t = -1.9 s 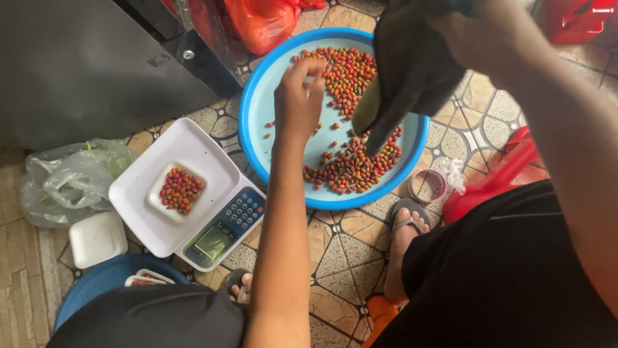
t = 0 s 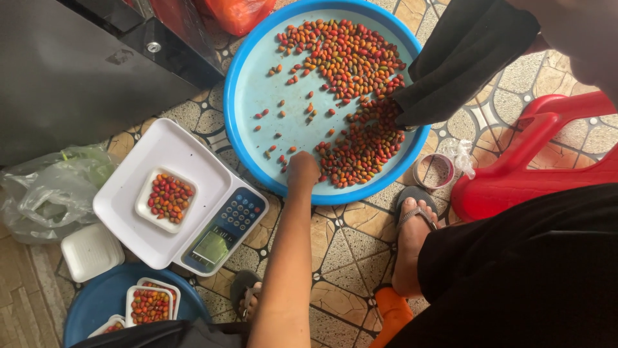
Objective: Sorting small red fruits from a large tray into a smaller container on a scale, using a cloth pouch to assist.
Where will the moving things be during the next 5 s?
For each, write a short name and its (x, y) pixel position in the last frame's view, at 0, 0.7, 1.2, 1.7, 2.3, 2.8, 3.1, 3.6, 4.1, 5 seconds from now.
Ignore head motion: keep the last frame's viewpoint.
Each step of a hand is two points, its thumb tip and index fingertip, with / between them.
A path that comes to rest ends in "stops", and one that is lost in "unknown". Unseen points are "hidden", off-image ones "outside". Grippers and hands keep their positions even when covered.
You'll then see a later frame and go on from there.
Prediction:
dark gray cloth with green patch: hidden hidden (457, 66) (408, 97) (356, 177) (348, 140) (320, 143) (308, 146) (299, 153) (333, 160)
left hand: (316, 172)/(310, 167) (321, 173)/(319, 181) (329, 171)/(331, 174) (338, 152)/(343, 147) (347, 151)/(352, 147) (366, 162)/(371, 154) (340, 153)/(345, 150) (318, 170)/(319, 162) (319, 158)/(324, 153) (346, 166)/(351, 157)

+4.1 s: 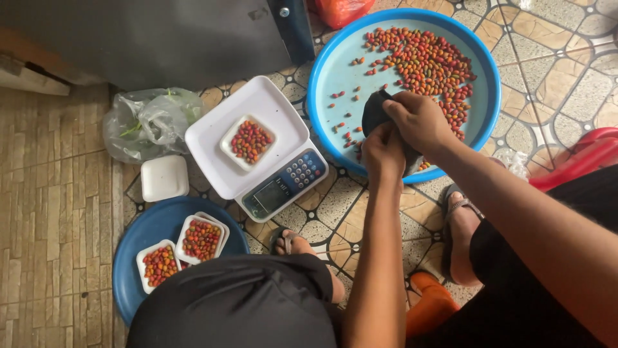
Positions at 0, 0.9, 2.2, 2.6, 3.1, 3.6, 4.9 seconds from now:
dark gray cloth with green patch: (380, 118) (408, 131) (396, 128) (390, 112) (363, 96) (358, 105) (371, 109)
left hand: (399, 124)/(402, 121) (423, 134)/(428, 128) (406, 131)/(409, 127) (395, 121)/(398, 117) (370, 104)/(372, 104) (368, 115)/(372, 113) (386, 120)/(391, 115)
right hand: (382, 103)/(383, 102) (423, 105)/(415, 120) (411, 106)/(401, 119) (403, 99)/(389, 110) (370, 97)/(363, 90) (367, 101)/(356, 99) (389, 98)/(377, 109)

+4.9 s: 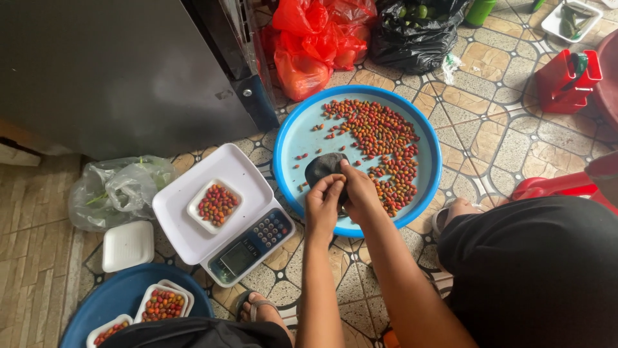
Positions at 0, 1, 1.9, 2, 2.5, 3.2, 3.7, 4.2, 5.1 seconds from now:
dark gray cloth with green patch: (327, 171) (311, 172) (326, 186) (325, 186) (324, 187) (331, 180) (311, 175) (324, 166) (317, 171)
left hand: (340, 181)/(344, 176) (327, 178)/(326, 173) (307, 181)/(303, 176) (273, 185)/(270, 184) (229, 212)/(225, 207) (307, 179)/(311, 168) (322, 172)/(325, 173) (329, 171)/(327, 169) (324, 177)/(323, 173)
right hand: (342, 161)/(334, 170) (322, 163)/(309, 164) (337, 164)/(333, 158) (340, 162)/(338, 156) (343, 164)/(341, 160) (345, 160)/(344, 157) (320, 169)/(312, 164) (336, 161)/(329, 157) (329, 167)/(322, 160)

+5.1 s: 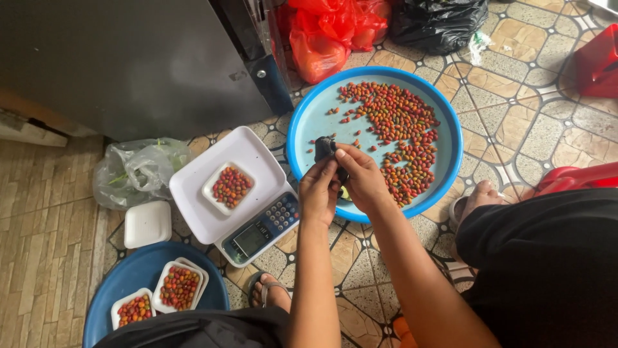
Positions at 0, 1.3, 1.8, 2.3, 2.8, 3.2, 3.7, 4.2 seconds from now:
dark gray cloth with green patch: (328, 155) (333, 158) (327, 177) (325, 177) (324, 176) (324, 175) (331, 160) (317, 166)
left hand: (334, 161)/(334, 157) (343, 167)/(341, 161) (303, 166)/(296, 163) (248, 190)/(244, 187) (248, 197)/(249, 185) (278, 181)/(280, 173) (328, 158)/(327, 157) (325, 162)/(322, 159)
right hand: (340, 151)/(333, 144) (345, 153)/(339, 149) (336, 159)/(332, 153) (338, 157)/(332, 151) (337, 159)/(331, 153) (339, 156)/(334, 150) (340, 156)/(336, 149) (321, 159)/(318, 150)

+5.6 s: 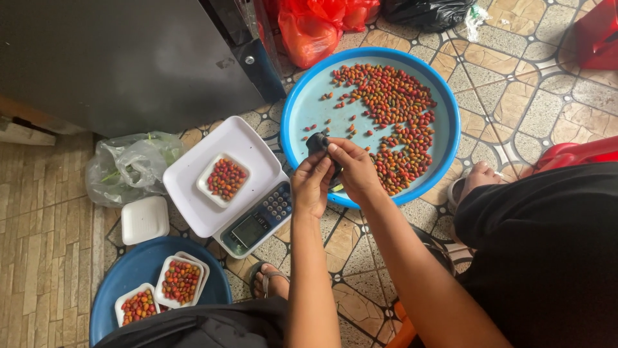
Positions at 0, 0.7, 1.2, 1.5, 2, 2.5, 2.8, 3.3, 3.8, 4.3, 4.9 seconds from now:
dark gray cloth with green patch: (322, 151) (325, 156) (325, 153) (323, 159) (330, 149) (337, 151) (342, 154) (352, 169) (340, 172) stops
left hand: (327, 155)/(324, 152) (326, 157)/(324, 153) (328, 158)/(327, 155) (323, 156)/(321, 152) (331, 155)/(331, 151) (341, 151)/(336, 148) (345, 150)/(340, 148) (348, 153)/(345, 146) (308, 161)/(304, 157) (218, 180)/(215, 178) (229, 189)/(226, 187)
right hand: (328, 145)/(324, 137) (330, 150)/(326, 143) (332, 149)/(331, 142) (323, 153)/(322, 145) (337, 143)/(335, 137) (344, 142)/(342, 138) (347, 143)/(345, 139) (355, 144)/(353, 139) (354, 147)/(354, 141) (353, 147)/(353, 142) (359, 144)/(359, 138)

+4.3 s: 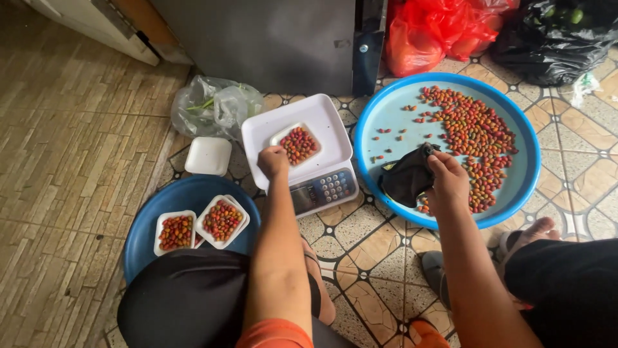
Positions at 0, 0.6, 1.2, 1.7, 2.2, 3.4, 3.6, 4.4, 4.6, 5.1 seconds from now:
dark gray cloth with green patch: (408, 176) (410, 174) (410, 175) (413, 175) (457, 157) (566, 161) (560, 160) (561, 161) (558, 159) (553, 158)
left hand: (284, 146)/(282, 143) (291, 157)/(289, 154) (290, 159)/(289, 156) (299, 137)/(297, 137) (405, 200)/(407, 204) (384, 184)/(391, 182) (388, 194)/(397, 197) (402, 204)/(403, 201) (397, 194)/(399, 193) (398, 189)/(400, 191)
right hand: (431, 156)/(432, 152) (436, 156)/(438, 152) (436, 157)/(438, 152) (442, 157)/(443, 153) (510, 145)/(513, 141) outside (617, 166)/outside (612, 166)/outside (609, 165)/(616, 160) (601, 163)/(609, 159)

